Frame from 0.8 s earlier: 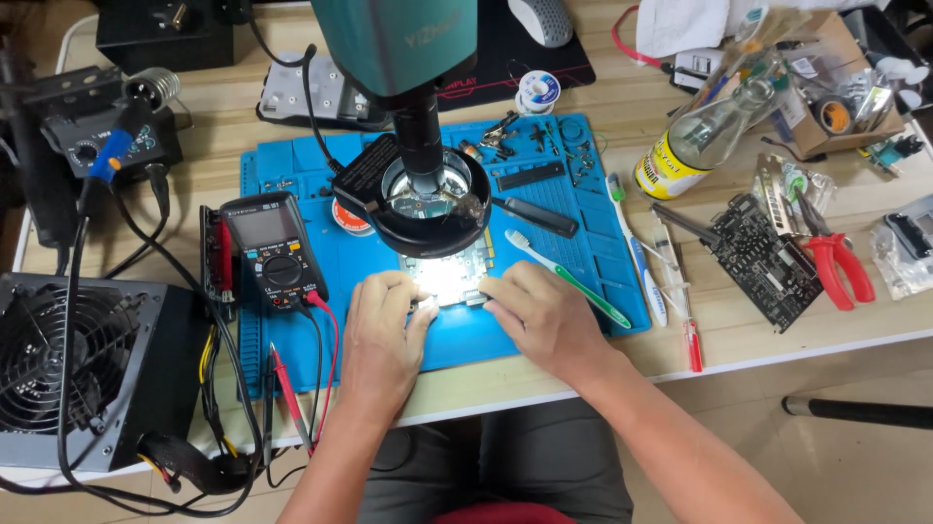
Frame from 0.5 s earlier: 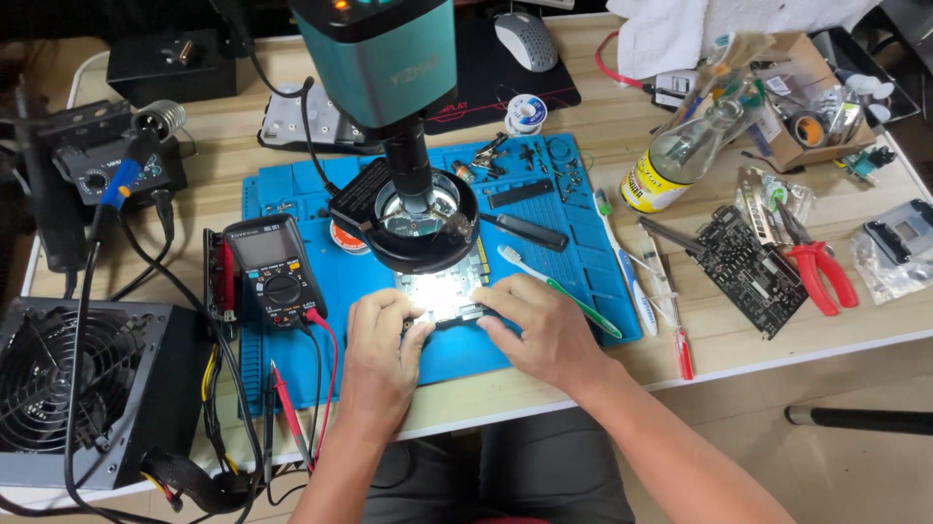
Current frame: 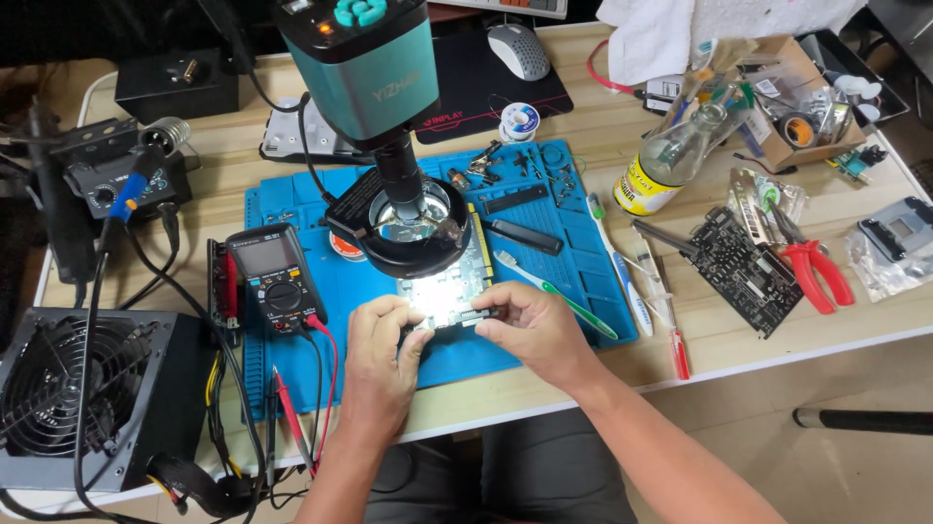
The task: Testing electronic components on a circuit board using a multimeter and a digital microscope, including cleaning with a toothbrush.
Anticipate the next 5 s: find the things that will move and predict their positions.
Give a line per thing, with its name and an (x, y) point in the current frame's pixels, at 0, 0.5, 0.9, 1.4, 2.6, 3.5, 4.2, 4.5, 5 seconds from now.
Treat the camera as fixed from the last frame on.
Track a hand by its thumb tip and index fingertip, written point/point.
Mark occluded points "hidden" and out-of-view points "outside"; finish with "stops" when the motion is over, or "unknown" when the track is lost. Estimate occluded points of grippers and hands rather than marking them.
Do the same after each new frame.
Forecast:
graphics card circuit board with gold edge connector: (445, 279) (450, 257) (444, 178) stops
left hand: (425, 330)/(420, 314) (429, 336)/(396, 299) (402, 326)/(393, 298) (415, 332)/(421, 323) (418, 329)/(419, 322) (335, 322)/(333, 312) (420, 223)/(381, 177) (414, 217)/(384, 184) (414, 217)/(385, 183)
right hand: (479, 324)/(473, 306) (484, 306)/(477, 302) (480, 230)/(480, 220) (487, 250)/(489, 227) (443, 300)/(456, 303) (447, 302)/(475, 321) stops

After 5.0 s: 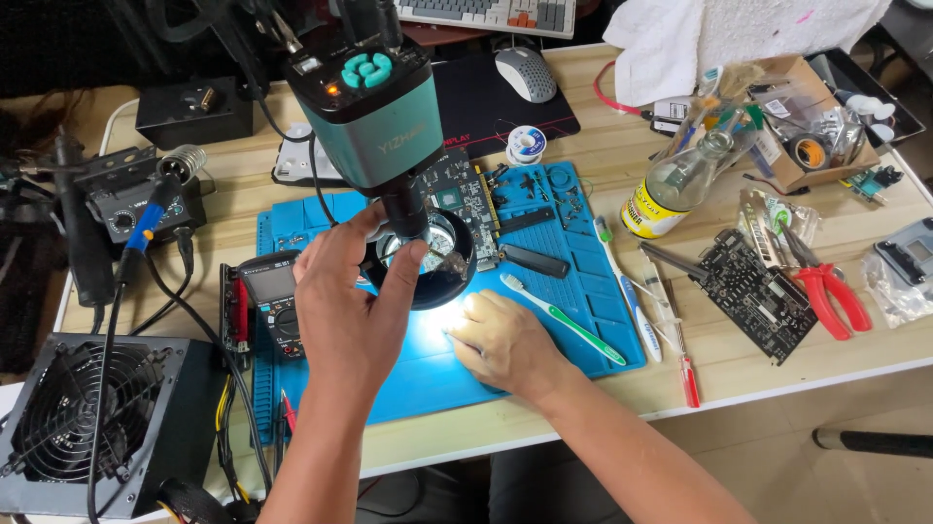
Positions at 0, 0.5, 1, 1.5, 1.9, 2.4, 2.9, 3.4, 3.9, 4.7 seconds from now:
left hand: (419, 249)/(391, 215) (420, 248)/(393, 215) (418, 246)/(393, 215) (419, 244)/(394, 210) (418, 244)/(396, 211) (391, 256)/(361, 210) (430, 379)/(434, 378) (434, 377)/(428, 349) (431, 380)/(432, 359) (432, 377)/(432, 356)
right hand: (455, 326)/(479, 345) (458, 327)/(478, 344) (460, 328)/(478, 343) (460, 328)/(477, 344) (455, 332)/(479, 349) (465, 329)/(475, 340) (481, 312)/(474, 318) (502, 392)/(502, 390) (509, 390)/(503, 388) (672, 304)/(665, 288)

